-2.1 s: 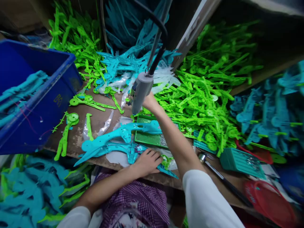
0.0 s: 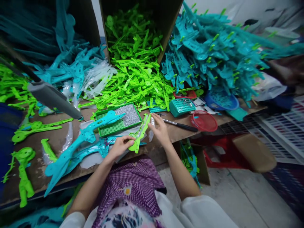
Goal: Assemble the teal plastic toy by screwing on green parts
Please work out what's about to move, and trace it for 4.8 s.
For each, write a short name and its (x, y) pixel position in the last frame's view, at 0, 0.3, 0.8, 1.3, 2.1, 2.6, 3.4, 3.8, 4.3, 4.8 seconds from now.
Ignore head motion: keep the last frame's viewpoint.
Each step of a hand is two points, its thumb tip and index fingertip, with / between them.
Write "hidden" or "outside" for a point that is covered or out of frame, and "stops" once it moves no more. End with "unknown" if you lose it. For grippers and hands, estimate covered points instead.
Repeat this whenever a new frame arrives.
gray electric screwdriver: (55, 99) (55, 99) (55, 99) (55, 99) (55, 99) (55, 99) (55, 99) (55, 99) (55, 99) (42, 108)
green plastic arm with round end: (141, 133) (141, 128) (141, 128) (142, 127) (142, 128) (141, 128) (142, 128) (142, 126) (141, 121) (142, 122)
long teal toy shell half: (85, 135) (85, 135) (85, 135) (85, 135) (85, 135) (85, 135) (85, 135) (87, 136) (75, 132) (76, 131)
left hand: (137, 142)/(136, 140) (137, 134)/(136, 133) (136, 131)/(137, 131) (136, 132)/(139, 131) (138, 135)/(139, 132) (133, 133)/(136, 132) (138, 137)/(141, 131) (138, 137)/(139, 133) (137, 137)/(139, 136) (135, 135)/(136, 131)
right hand: (149, 123)/(150, 114) (147, 118)/(147, 112) (146, 117)/(147, 114) (146, 116)/(146, 113) (146, 116)/(146, 115) (147, 118)/(145, 115) (146, 117)/(144, 113) (111, 121)/(106, 114) (96, 112)/(94, 108) (41, 112)/(52, 104)

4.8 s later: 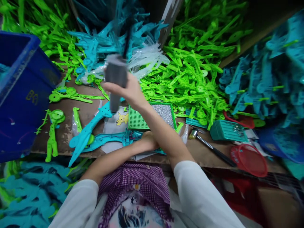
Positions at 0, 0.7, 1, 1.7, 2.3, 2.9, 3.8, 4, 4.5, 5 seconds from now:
gray electric screwdriver: (116, 81) (177, 97) (178, 98) (250, 110) (230, 113) (226, 109) (178, 97) (178, 98) (195, 98) (243, 138)
green plastic arm with round end: (178, 130) (179, 130) (179, 130) (174, 134) (176, 134) (176, 133) (178, 130) (179, 129) (168, 141) (176, 135)
left hand: (164, 141)/(165, 136) (166, 145)/(167, 142) (166, 144)/(169, 141) (166, 143)/(170, 138) (166, 142)/(170, 137) (167, 142)/(169, 137) (167, 142)/(168, 141) (167, 143)/(168, 141) (166, 143)/(170, 139) (166, 143)/(170, 138)
right hand: (101, 83)/(105, 75) (175, 97)/(161, 101) (177, 99)/(161, 102) (252, 115)/(211, 107) (232, 113)/(209, 110) (228, 108)/(206, 110) (179, 99)/(162, 100) (177, 100)/(162, 101) (202, 103)/(175, 101) (241, 143)/(205, 130)

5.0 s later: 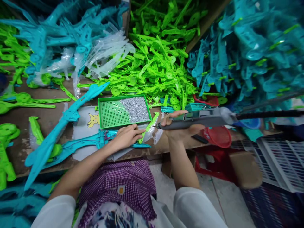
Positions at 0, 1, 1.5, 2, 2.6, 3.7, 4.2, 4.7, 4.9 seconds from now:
gray electric screwdriver: (199, 118) (198, 110) (133, 91) (139, 88) (183, 142) (162, 101) (118, 85) (91, 69) (83, 63)
green plastic arm with round end: (150, 126) (148, 129) (151, 122) (152, 121) (149, 128) (143, 134) (152, 124) stops
left hand: (141, 136)/(146, 130) (142, 137)/(146, 131) (142, 136)/(143, 136) (142, 136)/(144, 133) (141, 136)/(145, 131) (143, 137)/(143, 134) (65, 136)/(53, 121) (64, 133)/(63, 123) (59, 132)/(57, 122)
right hand: (196, 125)/(170, 118) (185, 115)/(156, 108) (129, 94)/(124, 97) (139, 90)/(126, 93) (178, 158)/(153, 138) (147, 120)/(143, 118) (110, 107)/(116, 97) (82, 90)/(90, 78) (80, 88)/(84, 78)

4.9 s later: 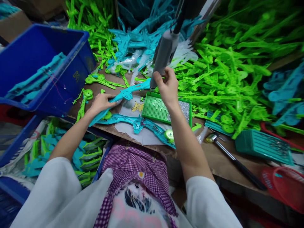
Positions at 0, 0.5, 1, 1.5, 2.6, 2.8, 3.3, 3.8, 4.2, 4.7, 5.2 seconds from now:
long teal toy shell half: (125, 94) (113, 105) (112, 123) (145, 119) (139, 122) stops
left hand: (117, 103)/(116, 98) (104, 118)/(103, 112) (99, 134)/(100, 124) (127, 117)/(133, 111) (126, 122)/(131, 116) stops
right hand: (156, 74)/(156, 68) (153, 71)/(151, 68) (164, 110)/(162, 102) (180, 140)/(182, 134) (177, 141)/(175, 138) (177, 141)/(174, 138) (171, 144)/(169, 136) (172, 142)/(170, 136) (169, 145)/(170, 139) (156, 143)/(154, 137) (146, 137)/(145, 126)

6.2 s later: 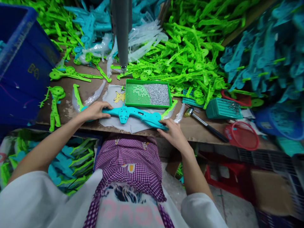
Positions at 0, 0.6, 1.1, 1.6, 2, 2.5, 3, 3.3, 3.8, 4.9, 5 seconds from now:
gray electric screwdriver: (122, 28) (122, 28) (122, 28) (90, 36) (145, 60) (145, 60) (153, 65) (137, 74) (125, 84) (156, 64) (156, 64)
right hand: (158, 128)/(158, 123) (160, 129)/(159, 123) (126, 121)/(122, 113) (75, 37)/(87, 35) (137, 56)/(133, 63) (137, 58)/(135, 67) (147, 63)/(134, 72) (130, 76)/(123, 84) (111, 93)/(116, 97) (152, 64)/(142, 70) (152, 64)/(142, 70)

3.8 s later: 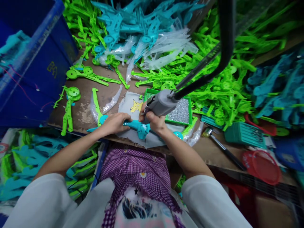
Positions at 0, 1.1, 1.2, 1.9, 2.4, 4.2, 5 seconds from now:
gray electric screwdriver: (161, 104) (192, 82) (192, 82) (216, 129) (184, 138) (145, 43) (145, 43)
long teal toy shell half: (142, 129) (143, 128) (143, 128) (143, 127) (141, 127) (150, 127) (150, 127)
left hand: (128, 127)/(131, 122) (130, 127)/(132, 121) (130, 127)/(132, 121) (129, 127)/(132, 121) (129, 128)/(131, 121) (165, 96)/(157, 84) (175, 146)/(175, 144)
right hand: (143, 113)/(141, 113) (191, 82)/(171, 83) (190, 83)/(171, 84) (208, 146)/(172, 129) (174, 150)/(156, 134) unknown

